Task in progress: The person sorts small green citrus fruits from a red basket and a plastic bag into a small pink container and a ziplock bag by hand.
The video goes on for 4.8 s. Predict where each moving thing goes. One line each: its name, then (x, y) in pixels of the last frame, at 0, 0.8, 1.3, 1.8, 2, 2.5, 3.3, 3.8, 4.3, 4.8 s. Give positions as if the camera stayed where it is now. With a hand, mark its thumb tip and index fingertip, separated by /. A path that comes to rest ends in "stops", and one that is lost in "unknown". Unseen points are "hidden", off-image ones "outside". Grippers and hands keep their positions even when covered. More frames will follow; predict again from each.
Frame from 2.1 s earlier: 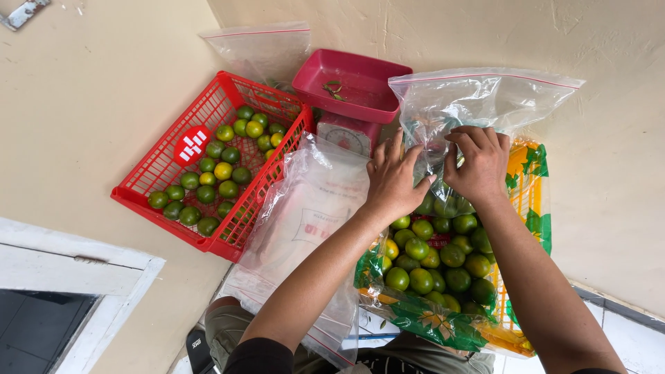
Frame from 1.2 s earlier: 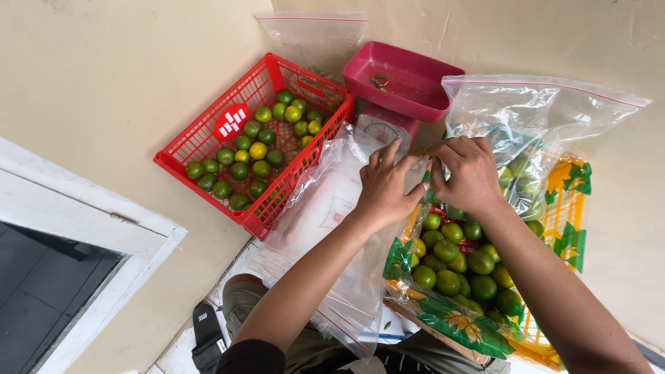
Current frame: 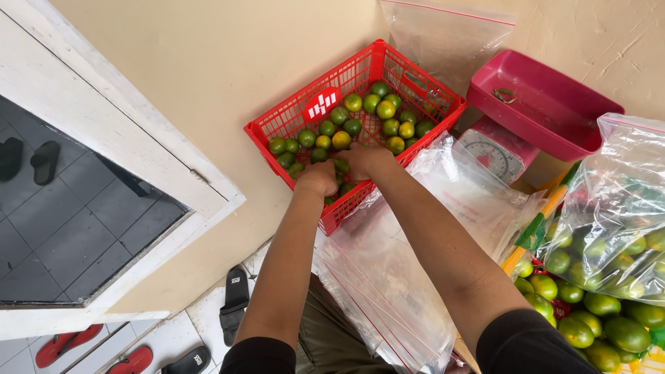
green citrus fruit: hidden hidden hidden (354, 133) (356, 128) (358, 126) (360, 119) (360, 122) (358, 124) (356, 130)
left hand: (326, 186)/(328, 164) (331, 189)/(335, 184) (346, 192)/(329, 163) (340, 142)/(323, 130) (332, 122)/(325, 123) (312, 122)/(321, 110) (316, 120)/(332, 123) (329, 128)/(338, 125) (330, 127)/(344, 127) (330, 173)/(331, 170)
right hand: (359, 182)/(340, 160) (358, 188)/(357, 173) (361, 188)/(349, 166) (361, 135)/(347, 123) (345, 132)/(347, 120) (350, 124)/(350, 117) (350, 121)/(351, 111) (354, 119)/(352, 115) (352, 121)/(351, 117) (343, 142)/(346, 121)

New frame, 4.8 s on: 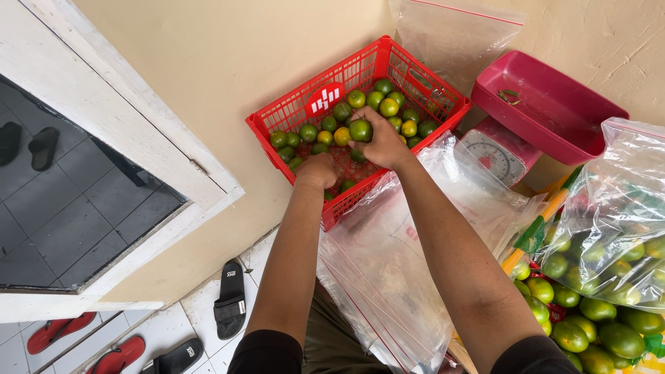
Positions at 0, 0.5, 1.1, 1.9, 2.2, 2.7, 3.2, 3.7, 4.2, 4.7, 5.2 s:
yellow citrus fruit: (342, 136) (342, 136) hidden hidden (350, 163) (349, 123) (347, 124) (346, 126) (343, 131) (344, 131) (353, 120)
green citrus fruit: hidden hidden hidden (328, 153) (325, 142) (321, 131) (323, 133) (319, 141) hidden hidden hidden
left hand: (332, 172)/(334, 169) (336, 137)/(330, 144) (330, 154)/(317, 144) (326, 150)/(326, 147) (321, 139)/(333, 133) (330, 132)/(312, 122) (319, 130)/(325, 116) (318, 139)/(323, 130) (321, 140)/(324, 140) (330, 131)/(335, 123) (334, 123)/(342, 123)
right hand: (348, 142)/(351, 121) (350, 143)/(347, 119) (358, 169)/(337, 135) (369, 176)/(351, 143) (357, 177)/(352, 155) (335, 128)/(350, 111) (341, 124)/(340, 110) (337, 130)/(339, 117) (337, 130)/(338, 120) (338, 128)/(341, 119) (350, 117)/(354, 106)

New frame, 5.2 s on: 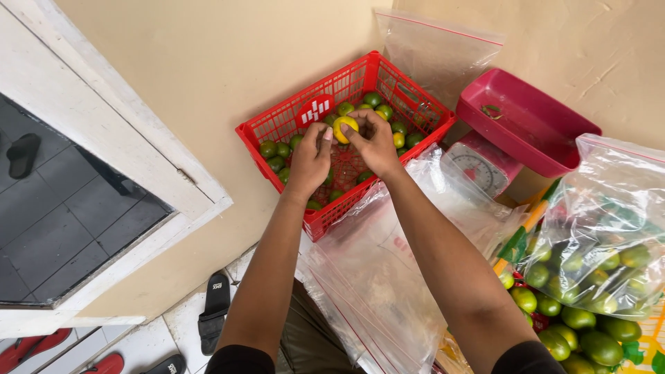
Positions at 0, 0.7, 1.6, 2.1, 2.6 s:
yellow citrus fruit: (345, 129) (498, 82) (484, 97) (500, 101) (500, 101)
left hand: (327, 131)/(334, 132) (472, 120)/(471, 98) (477, 125)/(474, 106) (389, 119)/(386, 108) (347, 190)/(345, 181)
right hand: (343, 125)/(347, 115) (495, 79)/(507, 73) (502, 105)/(492, 87) (463, 73)/(450, 62) (355, 181)/(349, 173)

